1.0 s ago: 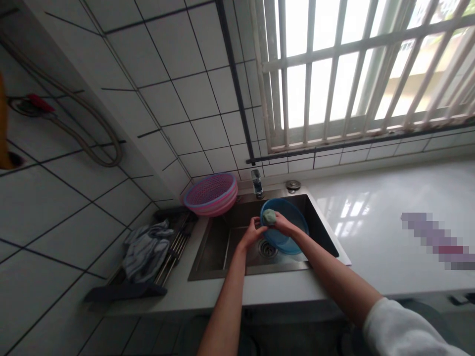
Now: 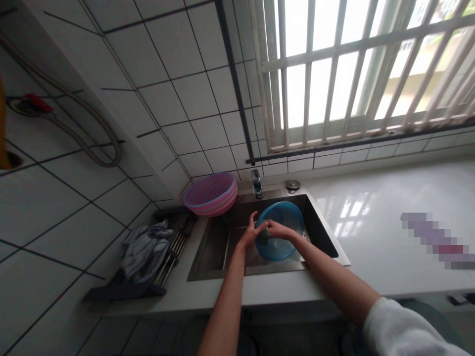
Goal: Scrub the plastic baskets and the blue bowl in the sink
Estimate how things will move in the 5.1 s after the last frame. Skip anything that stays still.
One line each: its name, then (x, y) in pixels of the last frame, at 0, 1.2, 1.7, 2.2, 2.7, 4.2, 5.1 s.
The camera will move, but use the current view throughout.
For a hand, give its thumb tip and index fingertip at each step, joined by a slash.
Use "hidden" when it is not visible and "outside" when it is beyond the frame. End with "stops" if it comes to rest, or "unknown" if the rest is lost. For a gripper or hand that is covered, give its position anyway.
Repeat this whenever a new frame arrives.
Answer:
green sponge: (265, 231) (269, 220) (274, 212) (269, 222) (265, 233) (274, 213) (272, 211)
right hand: (262, 233)/(261, 232) (265, 223)/(263, 224) (270, 211)/(270, 212) unknown

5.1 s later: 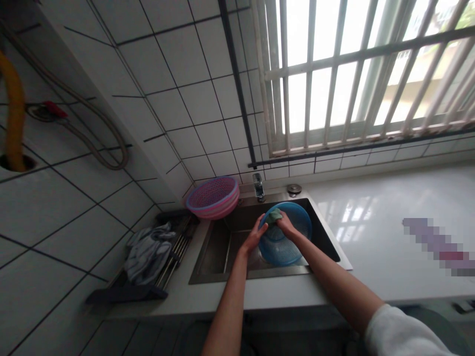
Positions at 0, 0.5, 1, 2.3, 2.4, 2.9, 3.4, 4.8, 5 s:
green sponge: (275, 215) (275, 216) (271, 224) (272, 224) (278, 215) (268, 233) (269, 232) (271, 225) (278, 213)
right hand: (273, 216)/(272, 217) (272, 216)/(271, 217) (267, 225)/(266, 224) (268, 226)/(267, 225) (273, 215)/(273, 216) (265, 234)/(265, 232) (265, 235)/(263, 234) (266, 227)/(266, 227) (276, 211)/(274, 213)

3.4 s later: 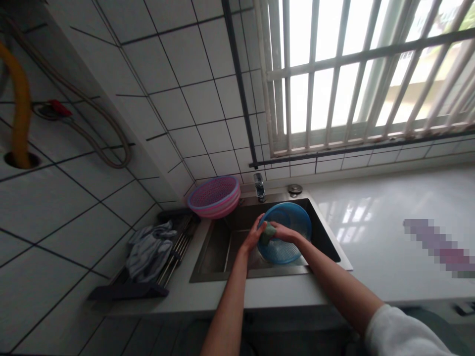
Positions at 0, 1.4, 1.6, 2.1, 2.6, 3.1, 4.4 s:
green sponge: (269, 231) (271, 224) (278, 212) (276, 216) (273, 219) (271, 227) (269, 238)
right hand: (265, 234)/(263, 233) (266, 226)/(266, 226) (276, 211)/(274, 212) (271, 218)/(271, 218) (270, 222)/(269, 222) (265, 230)/(267, 230) (272, 239)/(268, 237)

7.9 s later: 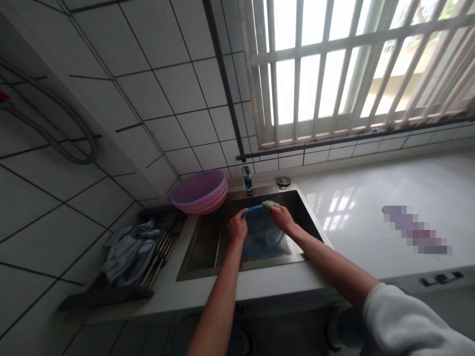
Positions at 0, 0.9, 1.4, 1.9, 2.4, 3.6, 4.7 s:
green sponge: (269, 205) (278, 202) (267, 204) (262, 209) (259, 212) (268, 206) (277, 201)
left hand: (245, 215)/(248, 207) (237, 215)/(238, 208) (242, 216)/(243, 210) (248, 218)/(252, 212) (252, 218)/(255, 214) (248, 216)/(249, 211) (242, 212)/(242, 207)
right hand: (272, 211)/(268, 214) (281, 206)/(277, 207) (265, 214)/(262, 211) (261, 217)/(262, 220) (262, 218)/(261, 221) (266, 212)/(266, 213) (274, 205)/(275, 207)

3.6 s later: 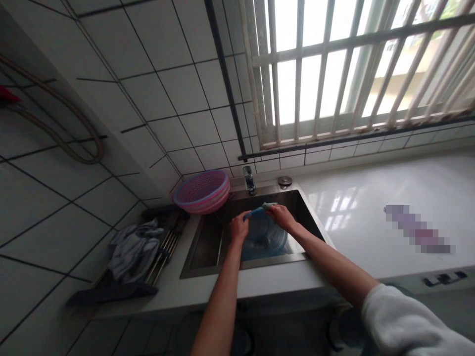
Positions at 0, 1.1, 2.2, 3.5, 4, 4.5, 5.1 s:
green sponge: (269, 206) (278, 201) (278, 201) (280, 202) (277, 203) (273, 202) (273, 203)
right hand: (267, 212)/(267, 213) (275, 205)/(275, 207) (275, 206)/(275, 208) (278, 205)/(277, 205) (274, 207)/(274, 207) (271, 208)/(271, 210) (270, 210)/(269, 211)

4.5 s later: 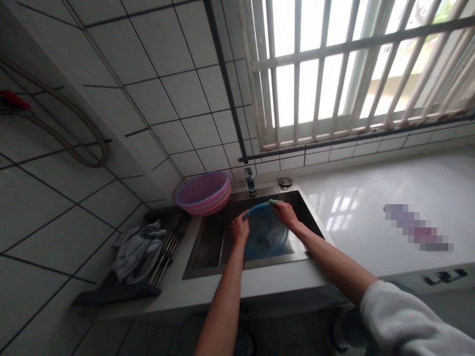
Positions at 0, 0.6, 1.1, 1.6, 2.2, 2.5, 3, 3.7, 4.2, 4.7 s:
green sponge: (274, 203) (274, 204) (270, 206) (271, 206) (269, 208) (278, 202) (267, 210) (268, 208) (263, 213) (275, 204)
left hand: (249, 215)/(248, 211) (250, 216)/(250, 212) (253, 216)/(253, 212) (257, 220)/(254, 207) (258, 217)/(258, 212) (251, 214)/(251, 209) (258, 218)/(261, 212) (256, 217)/(257, 212) (259, 219)/(262, 214) (254, 215)/(255, 210)
right hand: (272, 209)/(272, 210) (271, 210)/(271, 212) (269, 212)/(269, 212) (271, 212)/(269, 212) (269, 213)/(268, 215) (274, 207)/(275, 208) (267, 215)/(267, 216) (268, 213)/(268, 215) (266, 217)/(264, 220) (273, 210)/(273, 212)

